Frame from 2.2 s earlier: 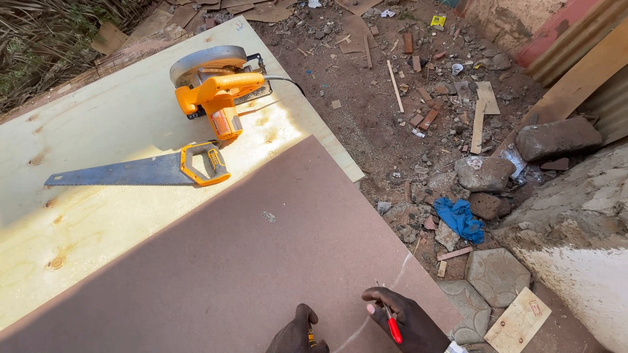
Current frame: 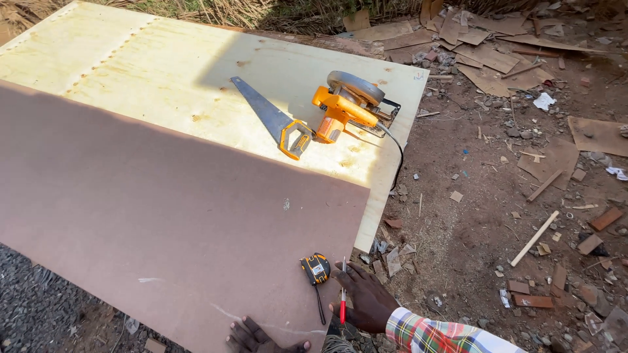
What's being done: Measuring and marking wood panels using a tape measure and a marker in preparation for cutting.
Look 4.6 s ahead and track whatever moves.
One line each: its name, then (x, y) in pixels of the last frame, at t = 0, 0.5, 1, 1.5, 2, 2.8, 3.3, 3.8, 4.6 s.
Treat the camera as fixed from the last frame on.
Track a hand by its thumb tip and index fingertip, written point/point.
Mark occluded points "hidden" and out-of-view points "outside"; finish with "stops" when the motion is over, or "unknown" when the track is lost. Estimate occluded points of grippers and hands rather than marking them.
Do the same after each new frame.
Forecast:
red-capped marker pen: (342, 297) (318, 226) (342, 154) (448, 79) (437, 48) outside outside (222, 5) (204, 33)
large pale plywood sheet: (206, 83) (206, 83) (206, 83) (206, 83) (206, 83) (206, 83) (206, 83) (206, 83) (189, 68)
right hand: (331, 307)/(332, 273) (321, 240)/(307, 228) (333, 162)/(320, 142) (444, 81)/(433, 65) (430, 55)/(424, 40) outside outside (221, 6)/(221, 18) (209, 37)/(208, 35)

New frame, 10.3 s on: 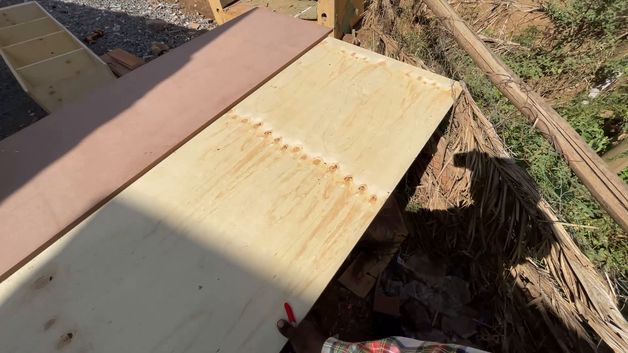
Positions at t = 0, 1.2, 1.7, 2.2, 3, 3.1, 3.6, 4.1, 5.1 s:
red-capped marker pen: (290, 315) hidden hidden outside hidden hidden hidden hidden outside
large pale plywood sheet: (235, 216) hidden hidden outside stops

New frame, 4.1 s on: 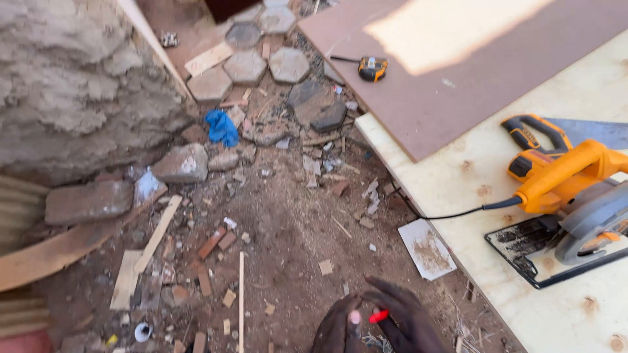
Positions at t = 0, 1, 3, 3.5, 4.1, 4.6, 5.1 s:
orange and black tape measure: (372, 69) (369, 67) (491, 149) (493, 147) (493, 141) stops
red-capped marker pen: (379, 317) (367, 57) (491, 159) (482, 160) (471, 162) stops
left hand: (352, 316)/(362, 301) (284, 107)/(292, 98) (362, 27)/(364, 6) (358, 24)/(358, 1) (360, 18)/outside (358, 21)/(349, 4) (346, 34)/(337, 55)
right hand: (375, 314)/(363, 293) (362, 66)/(372, 64) (480, 151)/(491, 165) (464, 158)/(495, 150) (412, 70)/(442, 77) (412, 74)/(448, 87) (419, 72)/(447, 94)

